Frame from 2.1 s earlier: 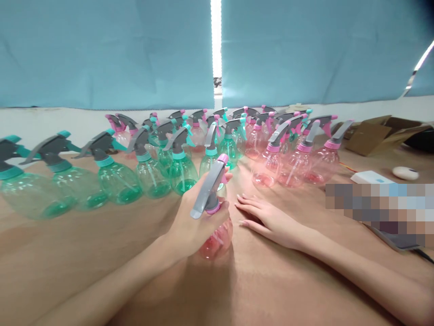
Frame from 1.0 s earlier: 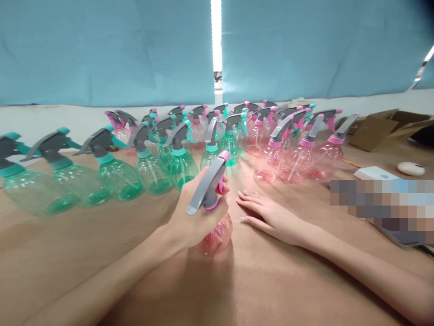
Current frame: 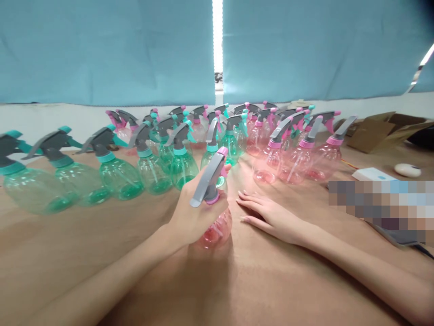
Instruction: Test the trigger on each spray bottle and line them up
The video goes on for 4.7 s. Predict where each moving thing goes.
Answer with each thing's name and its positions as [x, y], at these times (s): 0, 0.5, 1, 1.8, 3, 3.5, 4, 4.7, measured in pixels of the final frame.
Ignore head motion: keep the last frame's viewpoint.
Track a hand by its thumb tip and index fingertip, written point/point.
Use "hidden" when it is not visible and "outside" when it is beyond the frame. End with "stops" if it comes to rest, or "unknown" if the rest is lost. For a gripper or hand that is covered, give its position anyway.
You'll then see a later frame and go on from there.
left hand: [222, 196]/[228, 163] [224, 195]/[230, 167] [223, 195]/[229, 164] [223, 196]/[227, 163] [221, 197]/[229, 162] [221, 198]/[229, 166] [221, 198]/[228, 173] [221, 197]/[230, 167]

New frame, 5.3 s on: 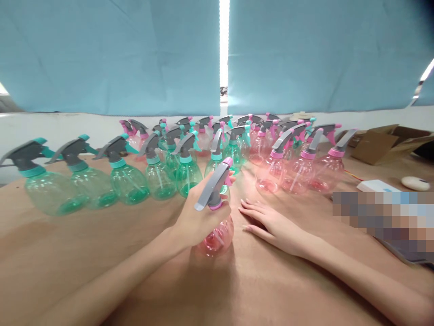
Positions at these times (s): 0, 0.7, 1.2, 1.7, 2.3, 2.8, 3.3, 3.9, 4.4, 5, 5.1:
pink spray bottle with grey trigger head: [216, 218] [215, 217] [215, 216] [215, 216] [216, 214] [215, 215] [214, 217] [214, 217] [217, 216] [251, 205] [250, 205]
right hand: [245, 230]/[237, 210] [245, 230]/[238, 210] [245, 230]/[238, 210] [246, 230]/[238, 210] [245, 229]/[239, 210] [246, 230]/[238, 210] [246, 230]/[238, 210] [246, 230]/[238, 210] [245, 235]/[238, 210] [246, 229]/[252, 194] [247, 228]/[252, 191]

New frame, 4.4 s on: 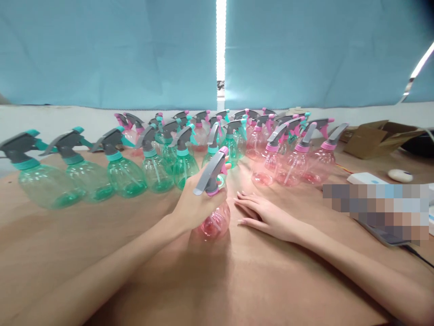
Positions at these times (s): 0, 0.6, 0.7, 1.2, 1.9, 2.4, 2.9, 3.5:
pink spray bottle with grey trigger head: [213, 205] [245, 194] [244, 194] [249, 172] [241, 162] [241, 157] stops
pink spray bottle with grey trigger head: [268, 159] [268, 159] [268, 159] [268, 159] [268, 159] [268, 159] [269, 155] [279, 176]
left hand: [225, 189]/[229, 161] [273, 181]/[262, 168] [274, 181]/[261, 162] [227, 213]/[229, 202] [226, 216]/[232, 213] [226, 216]/[231, 214] [251, 197]/[255, 195] [284, 176]/[271, 158]
right hand: [240, 224]/[234, 201] [241, 217]/[247, 185] [241, 216]/[247, 182] [248, 188]/[252, 161] [241, 173]/[249, 158] [253, 173]/[255, 156] [264, 159]/[277, 150] [273, 184]/[280, 173]

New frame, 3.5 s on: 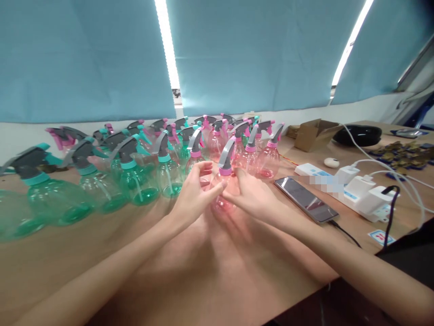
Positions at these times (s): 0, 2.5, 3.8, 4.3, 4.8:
pink spray bottle with grey trigger head: [224, 182] [144, 227] [143, 227] [135, 227] [142, 223]
left hand: [225, 182]/[215, 166] [156, 203]/[167, 178] [156, 210]/[167, 182] [151, 208]/[154, 201] [153, 209]/[164, 174]
right hand: [219, 191]/[228, 178] [197, 232]/[193, 212] [199, 239]/[195, 213] stops

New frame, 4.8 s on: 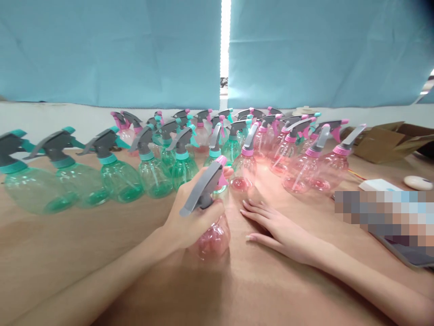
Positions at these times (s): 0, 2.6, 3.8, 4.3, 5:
left hand: [218, 204]/[230, 168] [218, 201]/[226, 166] [219, 201]/[228, 168] [219, 201]/[226, 190] [219, 204]/[229, 167]

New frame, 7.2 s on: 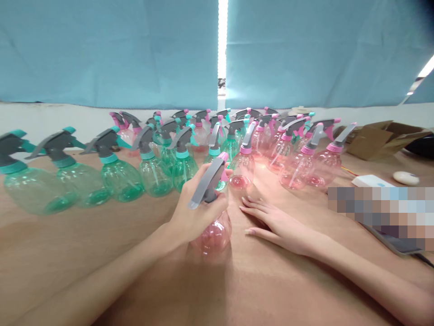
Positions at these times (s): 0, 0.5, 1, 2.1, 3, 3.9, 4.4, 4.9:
pink spray bottle with grey trigger head: [211, 215] [209, 218] [213, 218] [299, 216] [277, 169] [267, 157] [270, 155] [270, 155]
left hand: [220, 197]/[228, 172] [222, 197]/[218, 191] [222, 198]/[230, 177] [333, 194]/[312, 170] [264, 223]/[270, 216] [264, 223]/[269, 217] [266, 221]/[270, 215] [276, 213]/[284, 207]

